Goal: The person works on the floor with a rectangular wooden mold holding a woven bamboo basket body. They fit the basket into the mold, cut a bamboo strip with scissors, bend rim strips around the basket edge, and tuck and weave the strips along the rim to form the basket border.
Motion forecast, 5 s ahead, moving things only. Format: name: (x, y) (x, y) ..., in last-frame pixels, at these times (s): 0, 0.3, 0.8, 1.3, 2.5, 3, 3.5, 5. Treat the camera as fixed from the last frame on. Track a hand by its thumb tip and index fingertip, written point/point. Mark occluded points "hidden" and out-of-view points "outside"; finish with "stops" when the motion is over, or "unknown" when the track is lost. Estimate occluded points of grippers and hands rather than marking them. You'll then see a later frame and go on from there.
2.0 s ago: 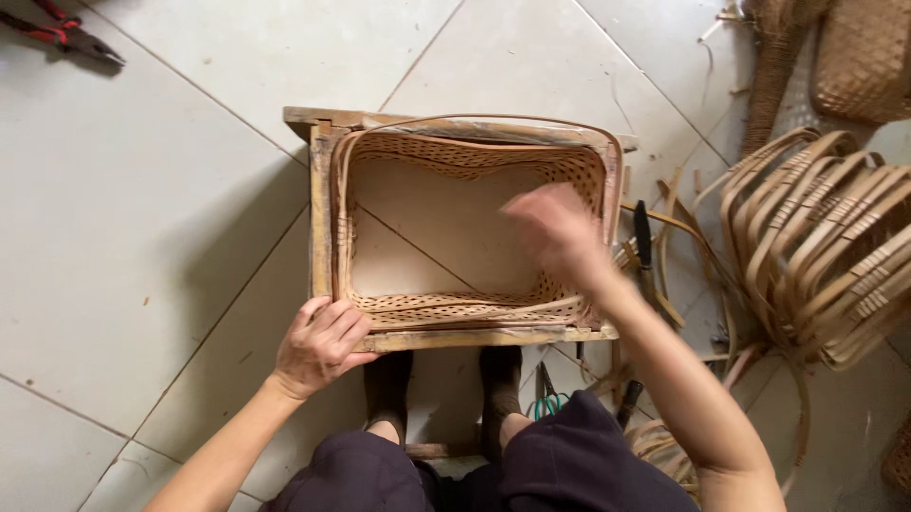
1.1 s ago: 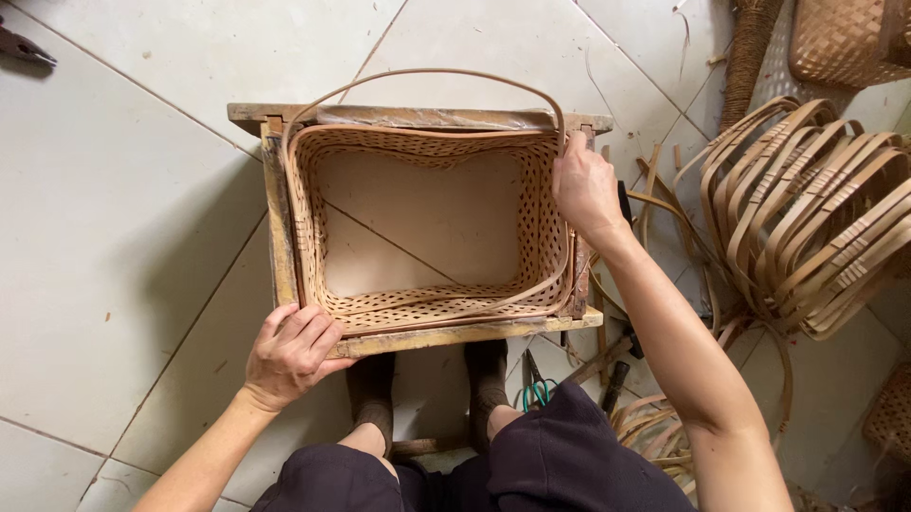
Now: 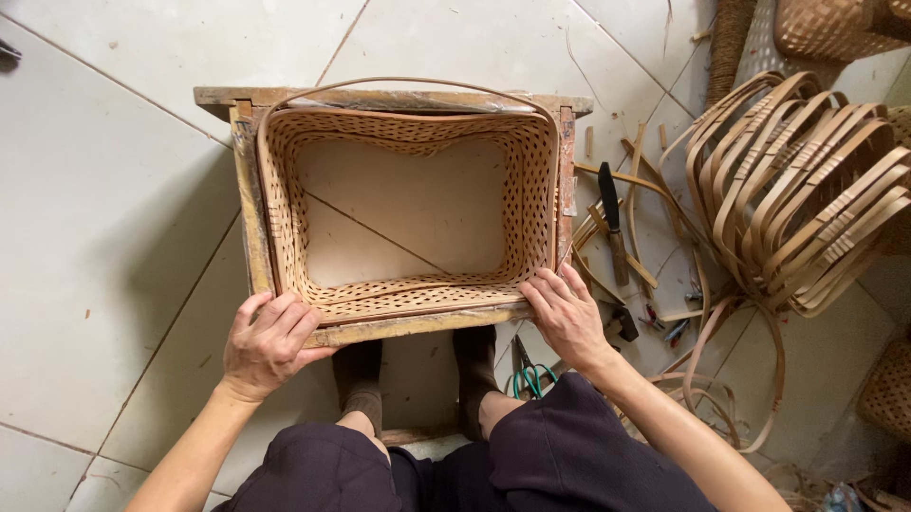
thin bamboo rim hoop: (406, 80) (409, 79) (412, 75) (423, 89) (431, 94) (428, 94) (418, 99) (432, 172)
left hand: (331, 348)/(315, 316) (333, 344)/(312, 314) (337, 336)/(317, 305) (353, 342)/(333, 311) (365, 348)/(347, 318) (364, 348)/(347, 318) (364, 350)/(342, 323) (431, 177)/(454, 137)
right hand: (536, 308)/(524, 282) (536, 308)/(524, 281) (535, 300)/(525, 276) (538, 313)/(528, 282) (459, 298)/(465, 270) (311, 229)/(321, 222) (397, 122)/(396, 93) (444, 189)/(439, 168)

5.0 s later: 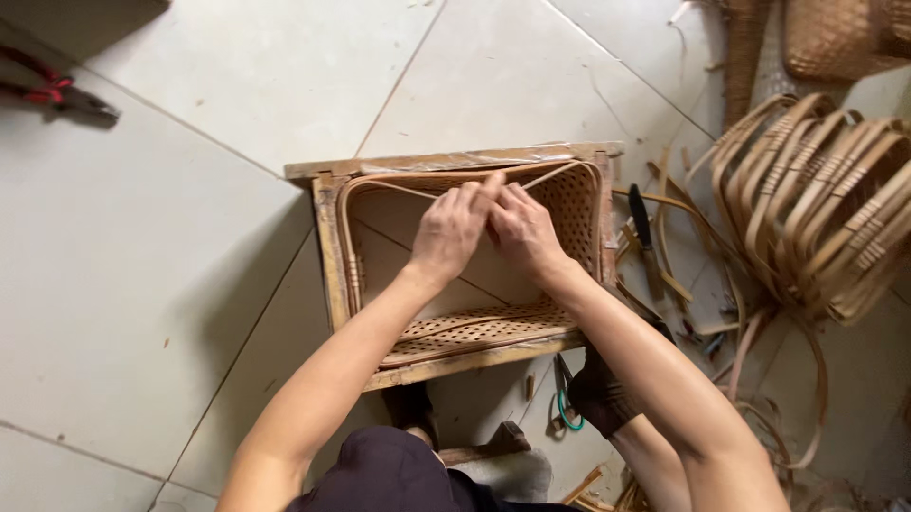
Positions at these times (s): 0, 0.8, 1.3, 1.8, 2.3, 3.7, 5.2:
thin bamboo rim hoop: (477, 202) (466, 199) (464, 203) (460, 195) (446, 204) (451, 212) (464, 184)
left hand: (476, 206)/(498, 169) (486, 201)/(483, 208) (487, 196)/(479, 213) (490, 204)/(480, 203) (478, 215)/(466, 215) (497, 210)/(468, 152) (330, 212)/(302, 214)
right hand: (487, 217)/(484, 198) (593, 234)/(605, 221) (599, 220)/(602, 221) (664, 322)/(652, 295) (557, 306)/(545, 278) (425, 369)/(432, 349) (454, 193)/(455, 185)

